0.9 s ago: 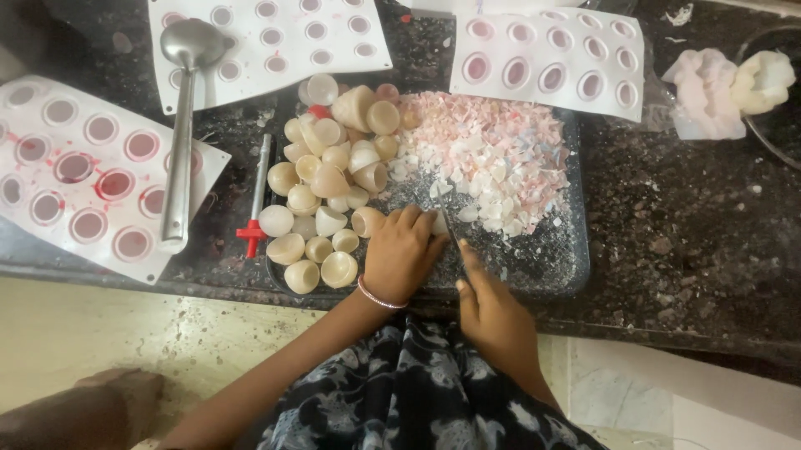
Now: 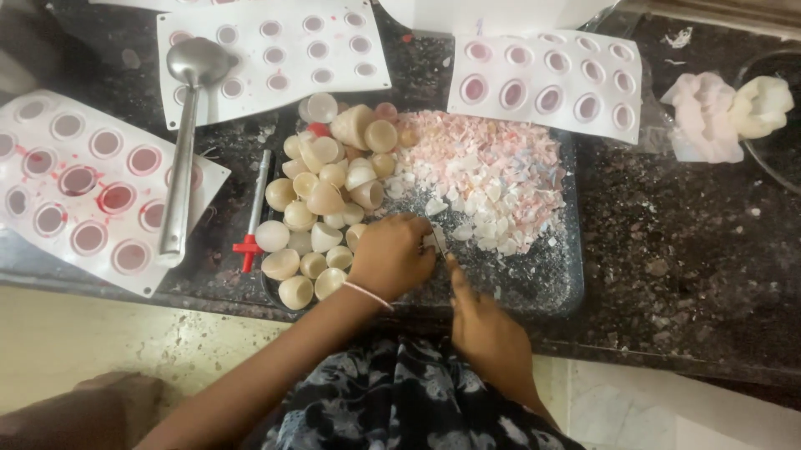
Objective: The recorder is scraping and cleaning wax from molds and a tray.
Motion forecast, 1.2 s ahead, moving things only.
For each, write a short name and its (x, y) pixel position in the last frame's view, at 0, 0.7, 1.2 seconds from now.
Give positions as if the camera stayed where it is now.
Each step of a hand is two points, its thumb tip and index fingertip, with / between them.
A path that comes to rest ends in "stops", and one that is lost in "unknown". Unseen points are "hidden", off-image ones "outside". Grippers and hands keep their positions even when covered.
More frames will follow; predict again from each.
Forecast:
left hand: (428, 247)/(424, 239) (487, 162)/(446, 121) (486, 167)/(449, 127)

